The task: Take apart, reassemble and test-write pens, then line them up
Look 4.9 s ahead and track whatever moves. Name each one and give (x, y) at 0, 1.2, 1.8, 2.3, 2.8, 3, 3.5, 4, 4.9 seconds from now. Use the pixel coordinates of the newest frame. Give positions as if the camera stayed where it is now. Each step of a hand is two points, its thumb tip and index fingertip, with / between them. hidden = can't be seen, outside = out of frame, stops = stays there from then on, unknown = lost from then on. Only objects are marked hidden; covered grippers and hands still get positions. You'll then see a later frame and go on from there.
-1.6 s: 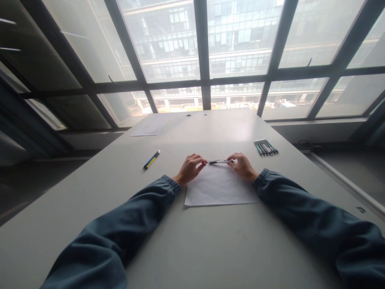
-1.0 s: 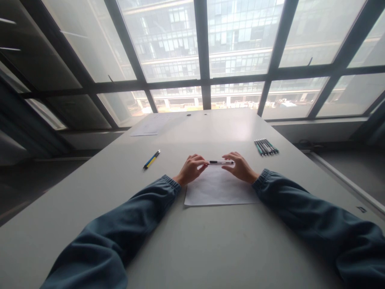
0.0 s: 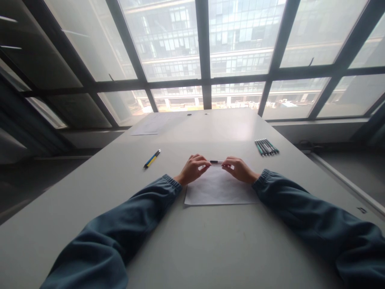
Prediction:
left hand: (209, 165)/(211, 166) (208, 164)/(209, 166) (201, 156)/(203, 155) (205, 165)/(206, 161) (207, 167)/(208, 165) (207, 168)/(207, 166) (208, 167)/(209, 167) (208, 167)/(208, 168) (207, 164)/(207, 165)
right hand: (223, 167)/(222, 169) (226, 165)/(226, 169) (233, 155)/(229, 154) (229, 160)/(227, 162) (226, 164)/(227, 168) (226, 166)/(226, 168) (225, 168)/(225, 171) (227, 164)/(226, 168) (227, 162)/(227, 165)

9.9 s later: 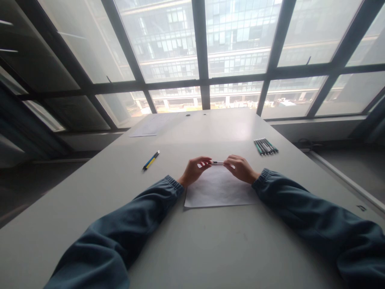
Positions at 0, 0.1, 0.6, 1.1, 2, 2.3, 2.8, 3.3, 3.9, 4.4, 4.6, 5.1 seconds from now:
clear pen with black grip: (220, 163) (220, 163) (220, 163) (220, 163) (220, 163) (220, 163) (222, 164) (225, 161) (228, 159) (223, 161) stops
thin ink refill: (217, 164) (217, 164) (218, 164) (218, 166) (217, 168) (217, 165) (212, 158) (211, 159) (205, 160) (207, 162) (207, 162) hidden
left hand: (213, 165)/(212, 160) (213, 165)/(212, 160) (213, 166)/(214, 165) (215, 168)/(215, 167) (214, 168)/(213, 172) (213, 166)/(213, 169) (207, 160)/(208, 162) (206, 160)/(206, 163) (200, 161)/(200, 163) (203, 162)/(203, 165) (205, 163)/(205, 165) (208, 164)/(208, 164)
right hand: (225, 164)/(225, 168) (225, 164)/(225, 168) (224, 166)/(223, 169) (223, 167)/(224, 171) (222, 169)/(223, 173) (222, 169)/(220, 169) (229, 163)/(225, 160) (230, 163)/(229, 165) (234, 159)/(232, 162) (229, 160)/(227, 162) stops

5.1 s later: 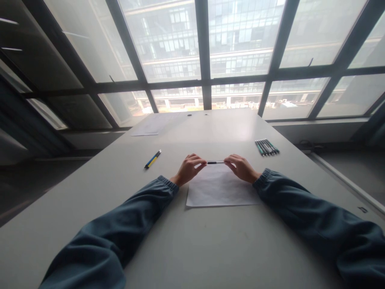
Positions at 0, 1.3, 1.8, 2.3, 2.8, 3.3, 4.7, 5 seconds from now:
left hand: (206, 164)/(206, 164) (208, 161)/(209, 161) (208, 161)/(207, 159) (209, 162)/(209, 161) (209, 161)/(207, 158) (207, 159)/(204, 169) (206, 159)/(206, 166) (205, 158)/(202, 172)

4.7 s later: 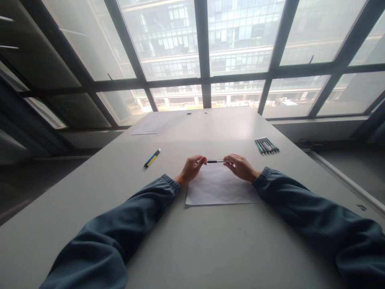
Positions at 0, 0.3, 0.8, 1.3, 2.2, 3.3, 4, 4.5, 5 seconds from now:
clear pen with black grip: (219, 161) (219, 162) (219, 161) (219, 161) (219, 161) (220, 160) (234, 160) (240, 163) (235, 155)
left hand: (206, 158)/(206, 165) (205, 157)/(202, 171) (208, 160)/(205, 168) (210, 162)/(208, 163) (209, 160)/(206, 168) (209, 161)/(207, 167) (204, 158)/(209, 165) (203, 157)/(206, 164) (207, 168)/(212, 165)
right hand: (225, 164)/(225, 163) (225, 164)/(225, 163) (225, 165)/(224, 163) (225, 164)/(224, 163) (225, 164)/(224, 163) (225, 160)/(226, 161) (234, 147)/(237, 149) (242, 145)/(245, 152) (240, 142)/(231, 149)

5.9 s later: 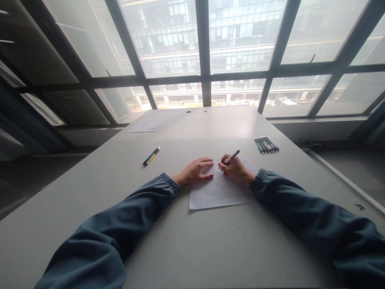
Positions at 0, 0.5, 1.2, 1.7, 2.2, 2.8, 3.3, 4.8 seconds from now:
clear pen with black grip: (230, 158) (229, 158) (234, 156) (224, 160) (222, 159) (217, 155) (221, 154) (246, 150)
left hand: (213, 177)/(215, 165) (213, 176)/(215, 165) (213, 175)/(215, 164) (211, 166)/(214, 159) (213, 174)/(221, 165) (212, 173)/(218, 167) (214, 178)/(220, 164) (210, 168)/(216, 166)
right hand: (217, 165)/(222, 166) (217, 166)/(222, 167) (220, 159)/(224, 162) (225, 162)/(222, 148) (223, 162)/(219, 151) (218, 165)/(214, 158) (220, 160)/(218, 156) (251, 151)/(251, 153)

